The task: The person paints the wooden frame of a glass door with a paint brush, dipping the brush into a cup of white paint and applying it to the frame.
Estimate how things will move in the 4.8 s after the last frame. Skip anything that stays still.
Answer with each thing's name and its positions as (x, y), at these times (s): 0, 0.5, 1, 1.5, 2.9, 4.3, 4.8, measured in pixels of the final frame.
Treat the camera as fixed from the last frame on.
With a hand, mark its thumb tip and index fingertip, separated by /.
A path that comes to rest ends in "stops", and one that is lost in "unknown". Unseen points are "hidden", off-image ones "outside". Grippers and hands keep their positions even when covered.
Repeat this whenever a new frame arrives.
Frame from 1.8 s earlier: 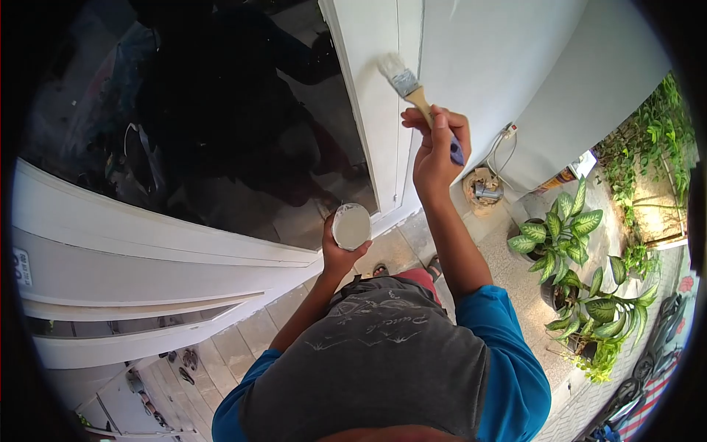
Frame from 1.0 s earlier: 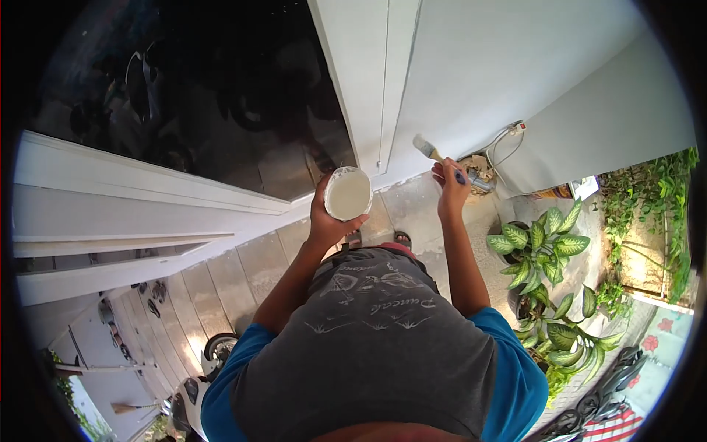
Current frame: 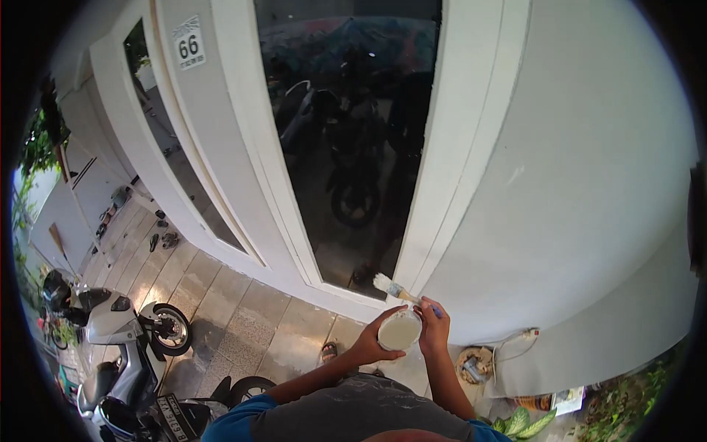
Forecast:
paint brush with wooden and purple handle: (408, 296) (365, 260) (98, 254) (97, 267) (196, 172) (170, 210) (166, 199)
plastic cup of white paint: (399, 330) (353, 325) (273, 315) (216, 302) (195, 216) (176, 221) (178, 220)
left hand: (404, 355)/(402, 309) (362, 347)/(353, 304) (268, 319)/(267, 291) (223, 315)/(213, 292) (201, 226)/(193, 207) (180, 234)/(179, 209) (179, 234)/(177, 211)
right hand: (424, 302)/(421, 298) (376, 268)/(376, 259) (98, 281)/(82, 271) (110, 295)/(103, 298) (200, 170)/(202, 161) (168, 215)/(171, 208) (166, 197)/(171, 192)

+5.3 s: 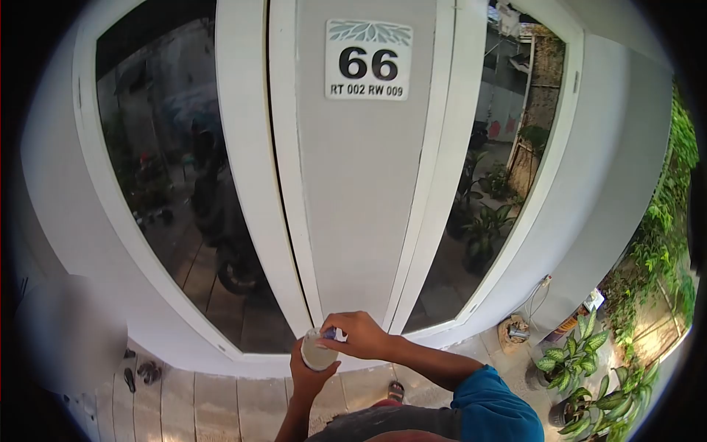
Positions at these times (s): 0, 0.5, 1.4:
paint brush with wooden and purple handle: (326, 337) (369, 312) (452, 247)
plastic cup of white paint: (318, 350) (349, 334) (424, 273)
left hand: (339, 364)/(310, 338) (368, 350)/(343, 323) (440, 287)/(414, 261)
right hand: (320, 344)/(325, 331) (363, 309)/(372, 302) (469, 227)/(463, 234)

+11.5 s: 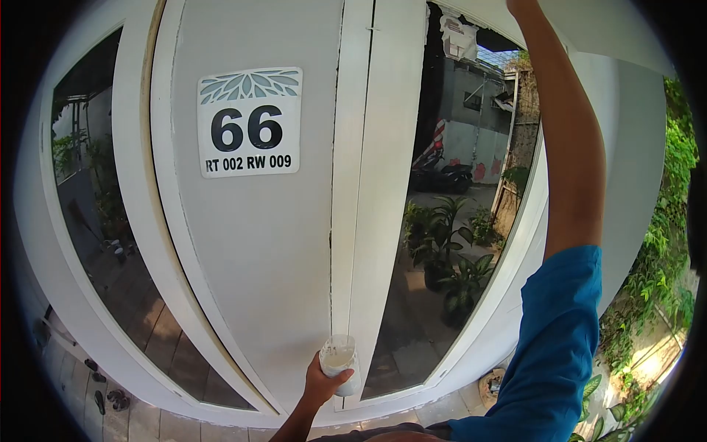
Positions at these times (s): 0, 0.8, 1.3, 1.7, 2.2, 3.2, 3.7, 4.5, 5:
paint brush with wooden and purple handle: hidden hidden (578, 90) (449, 309) (318, 401) (273, 410) (272, 419) (280, 421) (280, 418)
plastic cup of white paint: (339, 364) (361, 370) (374, 373) (360, 380) (312, 411) (277, 418) stops

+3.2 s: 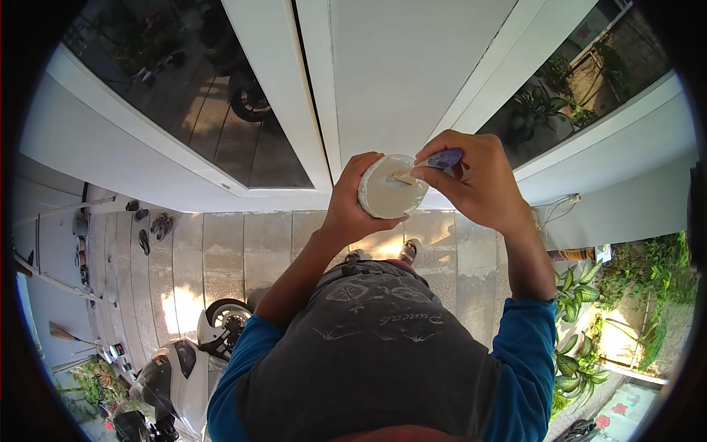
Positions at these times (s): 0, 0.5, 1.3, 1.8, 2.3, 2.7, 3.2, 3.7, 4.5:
paint brush with wooden and purple handle: (420, 169) (407, 185) (423, 188) (419, 183) (429, 175) (426, 180) (427, 188) (436, 173) (486, 151)
plastic cup of white paint: (391, 188) (383, 184) (387, 183) (388, 182) (393, 182) (397, 183) (397, 184) (395, 177) (419, 167)
left hand: (403, 221)/(383, 157) (399, 216)/(379, 160) (403, 211)/(385, 159) (405, 214)/(388, 160) (404, 210)/(388, 159) (409, 213)/(394, 159) (412, 211)/(396, 161) (406, 207)/(390, 157) (432, 196)/(415, 149)
right hand: (415, 179)/(423, 167) (402, 190)/(410, 180) (419, 189)/(429, 182) (415, 183)/(425, 176) (425, 178)/(436, 170) (423, 182)/(435, 174) (420, 193)/(432, 184) (439, 167)/(447, 162) (514, 140)/(507, 140)

